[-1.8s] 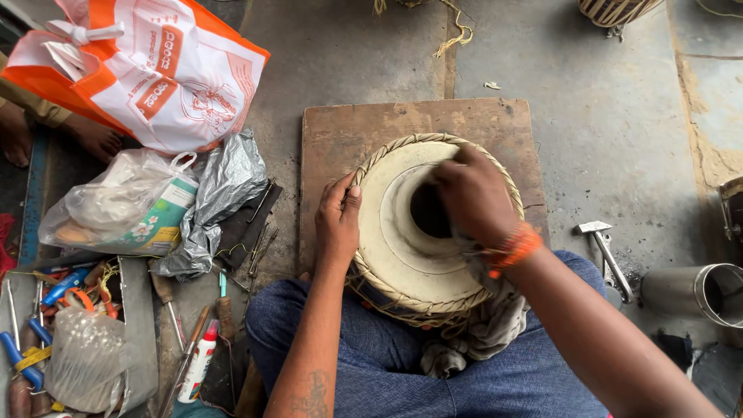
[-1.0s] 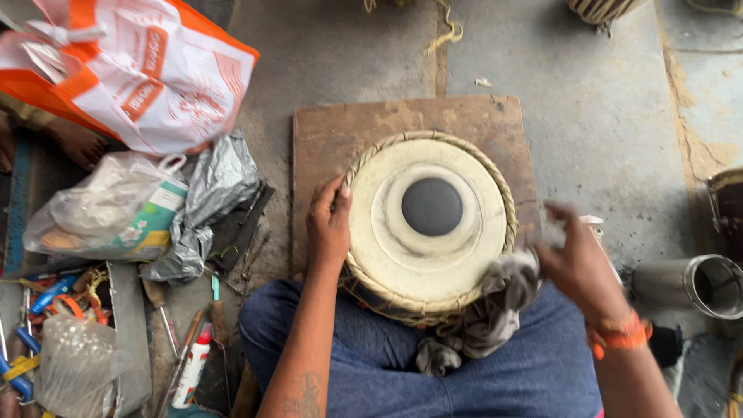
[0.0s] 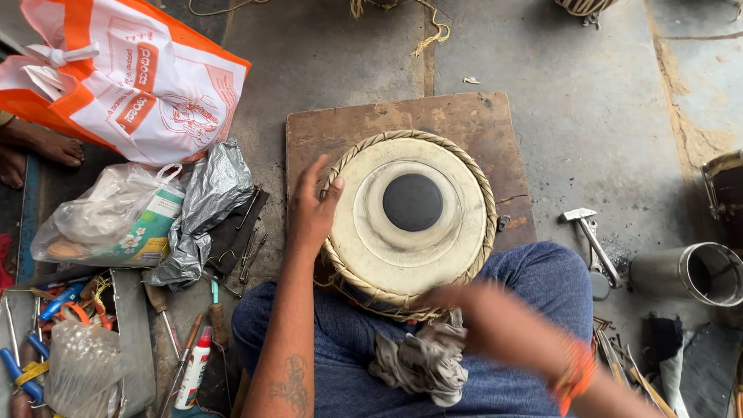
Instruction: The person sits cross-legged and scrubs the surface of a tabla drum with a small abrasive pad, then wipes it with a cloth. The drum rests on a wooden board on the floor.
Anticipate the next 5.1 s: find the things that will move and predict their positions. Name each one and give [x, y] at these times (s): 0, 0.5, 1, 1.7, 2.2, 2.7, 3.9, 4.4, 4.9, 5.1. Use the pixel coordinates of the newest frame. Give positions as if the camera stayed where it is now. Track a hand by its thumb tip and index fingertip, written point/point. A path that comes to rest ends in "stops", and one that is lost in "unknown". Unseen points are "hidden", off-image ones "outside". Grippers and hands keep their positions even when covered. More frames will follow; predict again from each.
crumpled grey cloth: [424, 362] [424, 362] [424, 362] [424, 362] [424, 362] [424, 362] [424, 362] [424, 362] [406, 350] [377, 393]
left hand: [342, 182]/[327, 162] [356, 194]/[343, 170] [361, 197]/[346, 173] [359, 194]/[345, 173] [358, 194]/[344, 171] [361, 195]/[346, 172] [359, 191]/[346, 170] [359, 186]/[345, 166] [351, 175]/[338, 159] [346, 168]/[331, 151]
right hand: [433, 342]/[418, 305] [410, 179]/[395, 122] [419, 187]/[395, 120] [432, 185]/[413, 115] [418, 180]/[408, 101] [428, 185]/[409, 110] [431, 184]/[419, 108] [446, 188]/[435, 112] [422, 365]/[410, 322] [432, 403]/[409, 379]

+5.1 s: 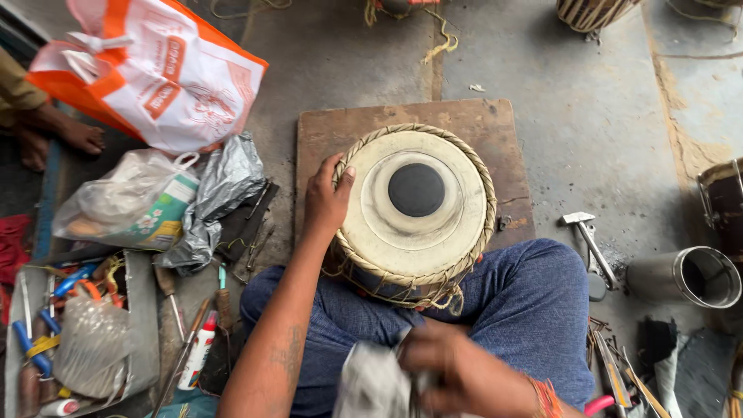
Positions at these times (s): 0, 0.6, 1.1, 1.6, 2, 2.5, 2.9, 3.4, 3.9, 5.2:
tabla drum with cream head and black centre: [413, 212] [408, 207] [416, 225] [421, 232] [422, 232] [421, 231] [423, 229] [421, 228] [418, 217] [418, 222]
crumpled grey cloth: [378, 379] [397, 357] stops
left hand: [355, 167]/[341, 150] [315, 152]/[290, 149] [373, 171]/[359, 152] [371, 182]/[362, 165] [371, 182]/[363, 167] [372, 181]/[362, 167] [372, 180]/[362, 167] [370, 174]/[360, 164] [356, 183]/[332, 171] [365, 175]/[351, 162]
right hand: [431, 394]/[409, 370] [446, 245]/[424, 215] [403, 169]/[389, 112] [411, 188]/[380, 117] [416, 188]/[384, 117] [422, 187]/[389, 119] [427, 186]/[399, 118] [440, 188]/[420, 119] [431, 166]/[428, 103] [423, 176]/[404, 108]

